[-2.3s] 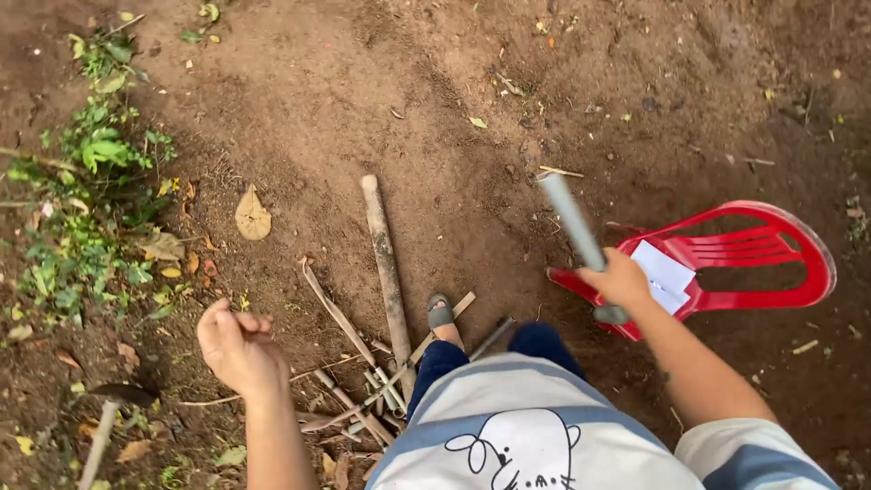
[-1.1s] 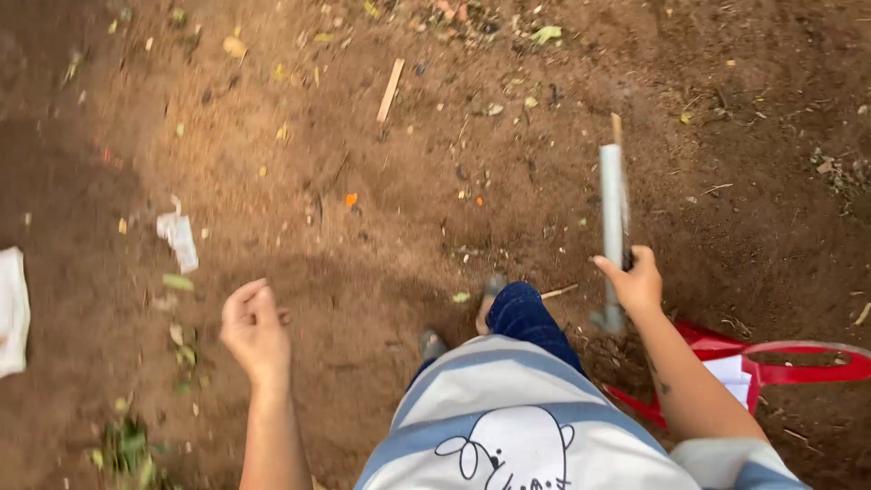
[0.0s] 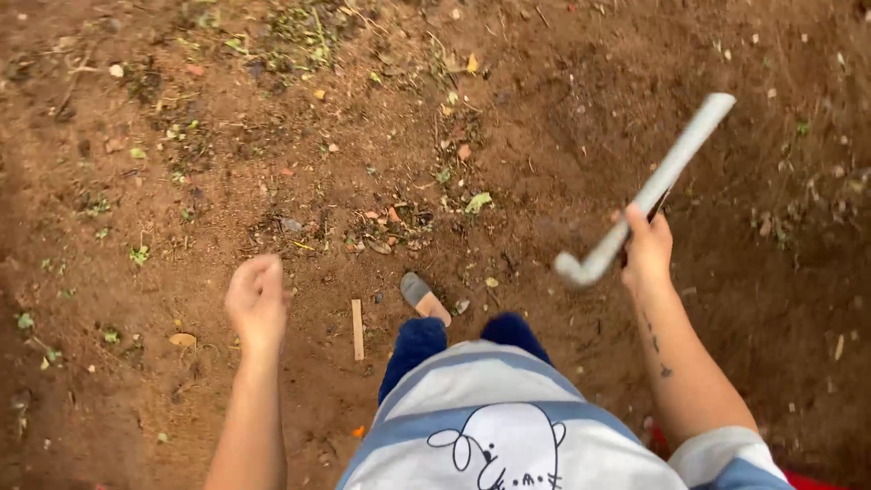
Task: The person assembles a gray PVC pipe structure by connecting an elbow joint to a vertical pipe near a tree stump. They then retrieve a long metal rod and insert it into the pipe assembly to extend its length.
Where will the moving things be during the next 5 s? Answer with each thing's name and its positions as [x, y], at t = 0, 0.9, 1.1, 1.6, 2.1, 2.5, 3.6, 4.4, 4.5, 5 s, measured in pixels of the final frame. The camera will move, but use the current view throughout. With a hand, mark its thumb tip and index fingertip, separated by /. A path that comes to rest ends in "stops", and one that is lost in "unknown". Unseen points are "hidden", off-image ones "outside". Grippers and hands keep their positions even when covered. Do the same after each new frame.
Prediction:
short gray PVC pipe with elbow: [656, 188] outside outside outside outside outside outside outside outside outside
thin saw blade with black handle: [659, 207] [562, 22] outside outside outside outside outside outside stops
left hand: [270, 261]/[271, 256] [514, 51]/[523, 16] outside outside outside outside outside outside outside outside
right hand: [628, 208]/[633, 209] outside/[537, 12] outside outside outside outside outside outside outside outside

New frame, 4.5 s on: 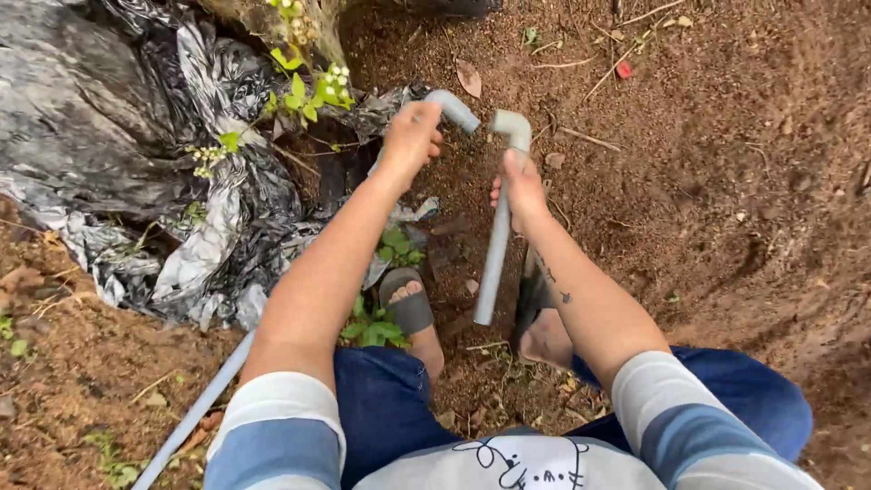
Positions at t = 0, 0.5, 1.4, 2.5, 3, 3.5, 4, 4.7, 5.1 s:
short gray PVC pipe with elbow: [501, 220] [453, 214] [447, 224] [440, 226] [442, 219] [451, 222] [454, 215] [439, 219] [442, 218]
long gray PVC pipe with coupling: [225, 377] [224, 374] [393, 150] [391, 149] [389, 156] [392, 156] [394, 157] [386, 168] [386, 175]
left hand: [436, 106]/[435, 115] [446, 99]/[428, 90] [453, 100]/[436, 107] [452, 100]/[435, 104] [449, 100]/[437, 110] [446, 93]/[428, 102] [452, 92]/[433, 111] [452, 91]/[445, 116] [455, 100]/[449, 117]
right hand: [508, 154]/[504, 160] [471, 159]/[471, 164] [473, 159]/[473, 166] [455, 166]/[467, 166] [457, 168]/[474, 166] [460, 163]/[471, 161] [465, 141]/[467, 151] [451, 160]/[458, 163] [454, 167]/[460, 169]

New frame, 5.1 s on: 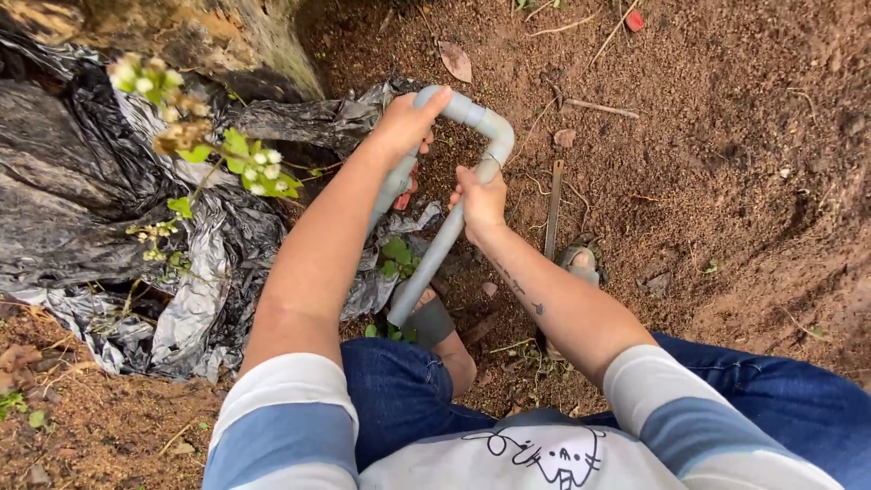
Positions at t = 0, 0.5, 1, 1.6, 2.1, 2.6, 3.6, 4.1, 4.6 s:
short gray PVC pipe with elbow: [453, 227] [458, 228] [460, 230] [460, 229] [465, 229] [526, 185] [589, 134] [540, 147] [584, 125]
small gray PVC elbow joint: [437, 98] [443, 102] [445, 103] [445, 104] [462, 101] [461, 67] [415, 108] [380, 101] [351, 90]
long gray PVC pipe with coupling: [382, 204] [370, 230] [366, 239] [360, 256] [364, 256] [368, 249] stops
left hand: [449, 94]/[445, 113] [448, 109]/[439, 110] [440, 96]/[433, 113] [444, 131]/[431, 114] [427, 177]/[435, 160] [474, 118]/[466, 70] [445, 131]/[447, 119] [409, 116]/[405, 121] [369, 94]/[377, 112]
right hand: [458, 168]/[465, 168] [466, 169]/[473, 173] [466, 170]/[474, 174] [468, 171]/[477, 171] [478, 162]/[481, 170] [505, 132]/[522, 135] [565, 98]/[575, 98] [532, 112]/[528, 118] [615, 95]/[607, 92]

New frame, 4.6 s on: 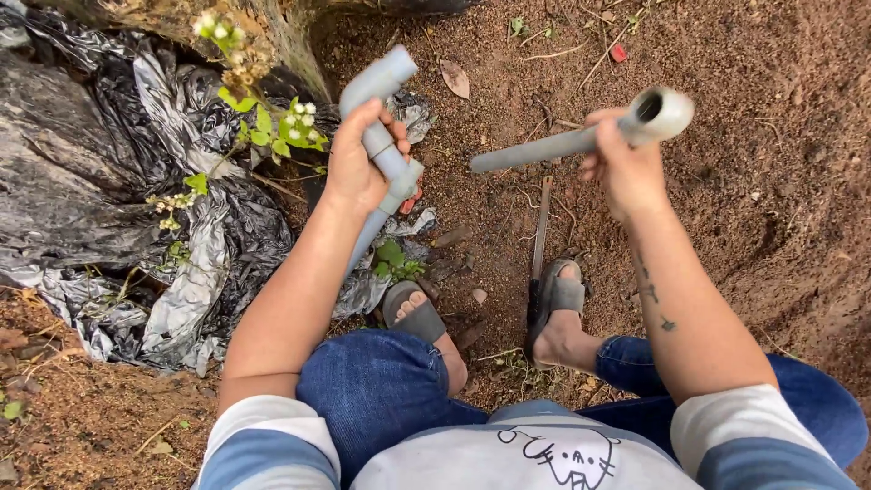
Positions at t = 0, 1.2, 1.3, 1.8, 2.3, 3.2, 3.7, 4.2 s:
short gray PVC pipe with elbow: [572, 143] [507, 141] [513, 118] [511, 100] [520, 109] [560, 99] [564, 88] [566, 115]
small gray PVC elbow joint: [362, 98] [364, 131] [353, 150] [361, 200] [398, 212] [423, 254] [429, 263] [405, 234]
long gray PVC pipe with coupling: [365, 241] [365, 241] [365, 241] [365, 243] [351, 277] [353, 331] [353, 342] outside
left hand: [378, 102]/[384, 119] [388, 143]/[396, 136] [370, 166]/[380, 146] [375, 216]/[367, 213] [407, 233]/[404, 210] [437, 283]/[444, 257] [444, 289]/[444, 270] [417, 260]/[427, 235]
right hand: [600, 117]/[593, 115] [511, 163]/[513, 148] [531, 127]/[523, 130] [534, 101]/[534, 106] [533, 123]/[537, 120] [597, 100]/[594, 100] [591, 80]/[581, 80] [589, 118]/[584, 118]

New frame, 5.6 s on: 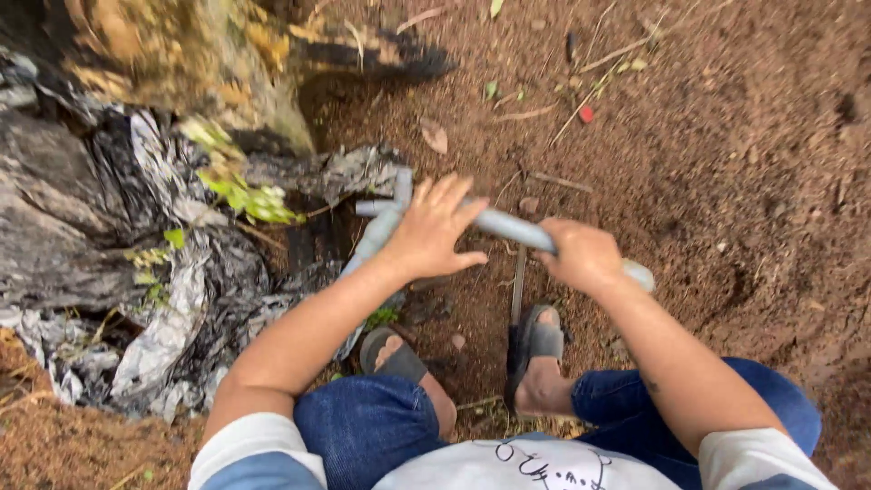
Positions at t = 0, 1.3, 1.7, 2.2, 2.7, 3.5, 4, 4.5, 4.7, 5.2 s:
short gray PVC pipe with elbow: [547, 241] [601, 186] [571, 175] [603, 81] [506, 87] [492, 95] [486, 107] [488, 111] [479, 117] [518, 100]
small gray PVC elbow joint: [396, 200] [404, 178] [393, 186] [394, 217] stops
long gray PVC pipe with coupling: [365, 249] [365, 249] [365, 249] [300, 308] [315, 352] [310, 363] [315, 367] [323, 324] [313, 343] [343, 324]
left hand: [487, 262]/[485, 205] [419, 199]/[393, 181] [393, 221]/[385, 211] [367, 239]/[363, 234] [393, 277]/[392, 245] [396, 257]/[387, 240] [401, 250]/[394, 244] [358, 339]/[346, 332] [354, 337]/[336, 337] [375, 335]/[352, 342]
right hand: [544, 258]/[539, 243] [564, 168]/[556, 179] [550, 150]/[548, 156] [598, 36]/[594, 39] [524, 19]/[506, 33] [493, 36]/[488, 47] [474, 60]/[476, 77] [472, 74]/[481, 112] [462, 86]/[451, 99] [524, 61]/[524, 106]

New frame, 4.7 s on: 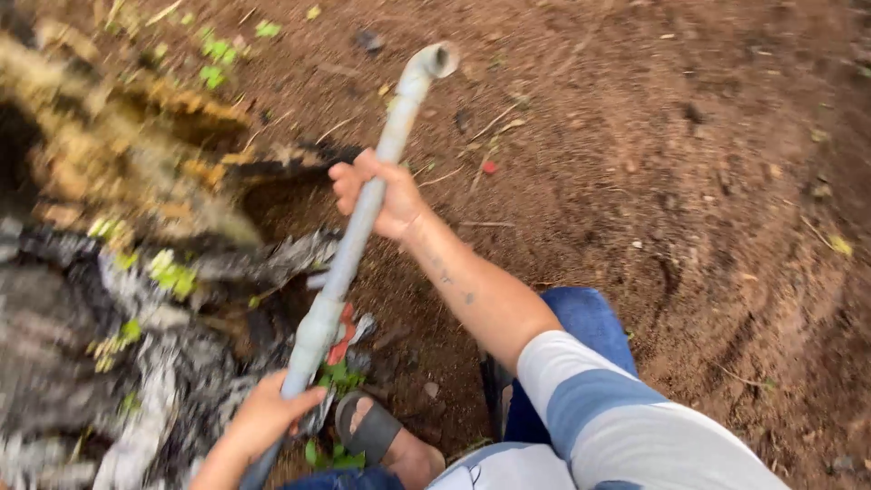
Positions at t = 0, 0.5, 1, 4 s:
short gray PVC pipe with elbow: [377, 180] [403, 155] [413, 151] [420, 167]
long gray PVC pipe with coupling: [286, 408] [304, 376] [305, 368] [334, 362]
left hand: [323, 393]/[307, 397] [334, 379]/[314, 390] [329, 371]/[320, 362] [348, 374]/[344, 374]
right hand: [356, 161]/[352, 172] [388, 134]/[399, 163] [377, 137]/[381, 162] [435, 104]/[442, 86]

